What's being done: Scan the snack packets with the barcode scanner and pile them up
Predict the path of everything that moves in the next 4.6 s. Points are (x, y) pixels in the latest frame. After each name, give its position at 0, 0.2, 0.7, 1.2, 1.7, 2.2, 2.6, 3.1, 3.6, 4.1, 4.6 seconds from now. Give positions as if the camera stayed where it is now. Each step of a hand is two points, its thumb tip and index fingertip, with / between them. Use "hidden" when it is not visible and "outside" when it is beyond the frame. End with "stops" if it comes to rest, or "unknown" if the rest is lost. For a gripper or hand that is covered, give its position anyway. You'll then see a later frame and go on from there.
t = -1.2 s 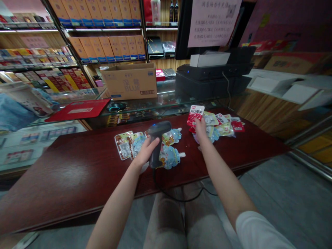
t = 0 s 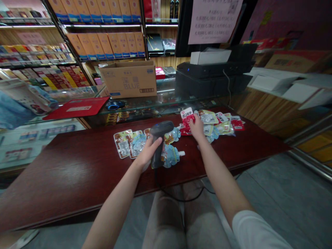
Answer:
black barcode scanner: (159, 138) (153, 135) (152, 134) (152, 135) (157, 136) (159, 139) (155, 136) (153, 135) (148, 133) (148, 133) (157, 137)
blue spouted jelly pouch: (173, 135) (173, 135) (167, 135) (169, 125) (183, 120) (183, 122) (183, 126) (185, 128) (186, 131) stops
red snack packet with white top: hidden hidden hidden (165, 138) (165, 138) (165, 138) (165, 138) (165, 138) (165, 138) (162, 136) (186, 121)
left hand: (162, 137)/(163, 145) (155, 133)/(158, 143) (154, 132)/(157, 143) (153, 132)/(157, 143) (159, 135)/(161, 146) (162, 138)/(163, 149) (158, 134)/(159, 144) (155, 133)/(157, 144) (148, 130)/(153, 141) (149, 130)/(153, 140) (160, 135)/(162, 142)
right hand: (189, 118)/(189, 116) (192, 123)/(192, 115) (171, 133)/(176, 127) (173, 128)/(177, 120) (184, 118)/(187, 116) (184, 118)/(186, 116) (185, 120)/(188, 115) (176, 134)/(176, 129) (175, 131)/(174, 125) (167, 137)/(169, 131) (186, 117)/(187, 116)

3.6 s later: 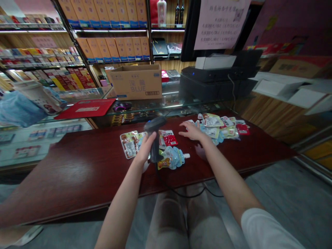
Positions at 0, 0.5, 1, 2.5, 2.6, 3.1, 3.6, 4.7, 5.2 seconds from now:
black barcode scanner: (155, 134) (155, 134) (164, 139) (156, 135) (155, 135) (149, 131) (147, 131) (166, 142) (164, 140)
red snack packet with white top: (168, 138) (170, 137) (192, 123) (201, 125) (202, 129) stops
yellow-green snack packet: hidden hidden hidden (162, 139) (162, 139) (162, 139) (161, 138) (191, 120) (191, 121)
left hand: (156, 131)/(159, 142) (156, 131)/(159, 141) (167, 137)/(168, 144) (157, 132)/(160, 142) (156, 131)/(160, 142) (149, 129)/(154, 136) (147, 128)/(152, 134) (171, 140)/(169, 150) (168, 138)/(169, 143)
right hand: (179, 133)/(178, 127) (172, 139)/(173, 133) (190, 120)/(192, 119) (201, 123)/(208, 114) (196, 125)/(197, 119) (172, 131)/(173, 125) (163, 138)/(165, 131) (193, 115)/(194, 114) (193, 114)/(194, 113)

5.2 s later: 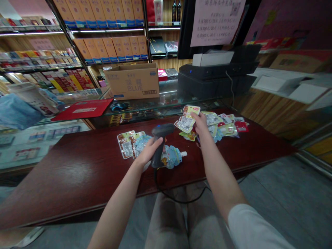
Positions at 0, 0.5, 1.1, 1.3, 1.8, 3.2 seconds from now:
black barcode scanner: (160, 140) (144, 132) (148, 137) (149, 138) (154, 142) (154, 138)
yellow-green snack packet: (188, 119) (201, 117) (206, 118) (206, 118) (206, 118) hidden
blue spouted jelly pouch: (172, 156) (172, 156) (167, 157) (169, 157) (201, 137) (213, 118)
left hand: (163, 137)/(166, 142) (144, 128)/(150, 132) unknown
right hand: (190, 113)/(191, 112) (198, 120)/(203, 112) (179, 157)/(180, 151) (179, 158)/(183, 152) (211, 127)/(211, 129) (218, 110)/(219, 111)

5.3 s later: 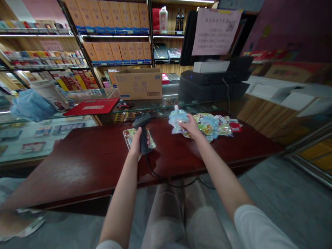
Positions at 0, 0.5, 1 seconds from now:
black barcode scanner: (143, 131) (169, 134) (168, 135)
blue spouted jelly pouch: (178, 121) (200, 117) (199, 118)
left hand: (141, 126)/(149, 133) (171, 129)/(174, 134) (169, 131)/(174, 136)
right hand: (178, 123)/(183, 116) (204, 117)/(207, 112) (202, 120)/(207, 114)

